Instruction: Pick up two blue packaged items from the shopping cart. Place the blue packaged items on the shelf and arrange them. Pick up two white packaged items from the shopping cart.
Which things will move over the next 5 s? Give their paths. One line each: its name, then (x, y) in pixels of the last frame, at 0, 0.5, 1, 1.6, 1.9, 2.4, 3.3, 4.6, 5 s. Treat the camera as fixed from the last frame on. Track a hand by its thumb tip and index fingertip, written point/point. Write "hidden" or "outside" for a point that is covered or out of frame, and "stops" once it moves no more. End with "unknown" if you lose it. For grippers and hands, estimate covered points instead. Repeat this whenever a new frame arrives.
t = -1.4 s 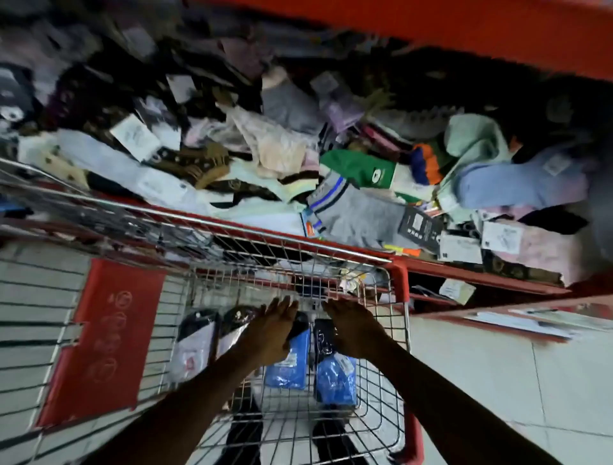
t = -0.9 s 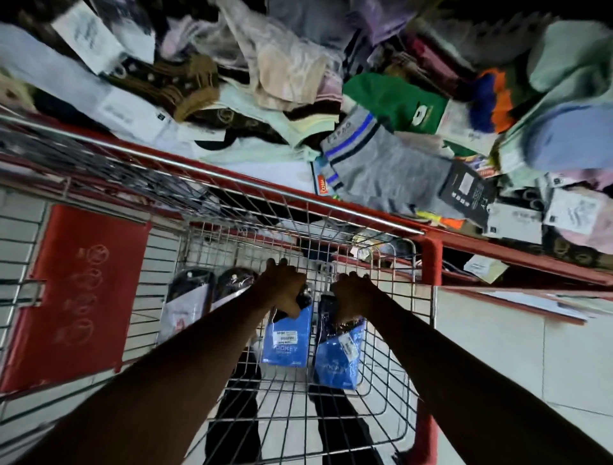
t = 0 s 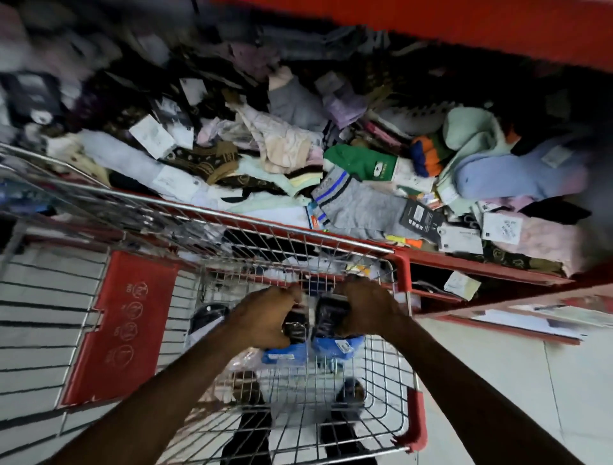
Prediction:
blue Jockey sock pack: (289, 340) (257, 120) hidden outside outside outside stops
blue Jockey sock pack: (336, 331) (428, 104) hidden outside outside outside stops
white Reebok sock pack: (204, 324) (204, 324) (204, 324) (204, 324) (204, 324) (204, 324) (204, 324) (180, 282) (5, 29)
white Reebok sock pack: (245, 359) (245, 359) (245, 359) (245, 359) (245, 359) (245, 359) (245, 359) (243, 265) (240, 47)
left hand: (288, 339)/(299, 302) (259, 142)/(312, 0) unknown
right hand: (332, 333)/(334, 306) (453, 121)/(469, 8) unknown

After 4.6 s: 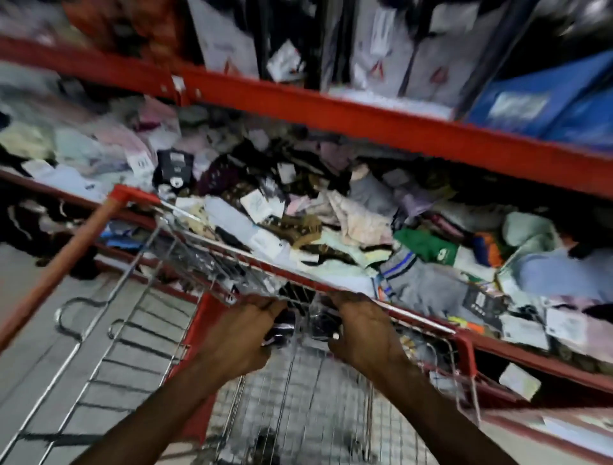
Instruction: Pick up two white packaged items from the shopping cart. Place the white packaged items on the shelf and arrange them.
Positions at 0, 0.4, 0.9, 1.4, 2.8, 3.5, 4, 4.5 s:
white Reebok sock pack: (277, 333) (328, 194) outside (385, 5) outside stops
white Reebok sock pack: (323, 326) (403, 190) outside (448, 57) (429, 81) stops
left hand: (273, 343)/(290, 299) (328, 204)/(337, 131) outside (386, 6)/outside (356, 2)/outside (438, 13)/outside (432, 48)/outside (427, 58)/outside
right hand: (327, 338)/(324, 296) (420, 212)/(420, 151) outside (467, 13)/outside outside outside (597, 37)/outside (566, 52)/outside

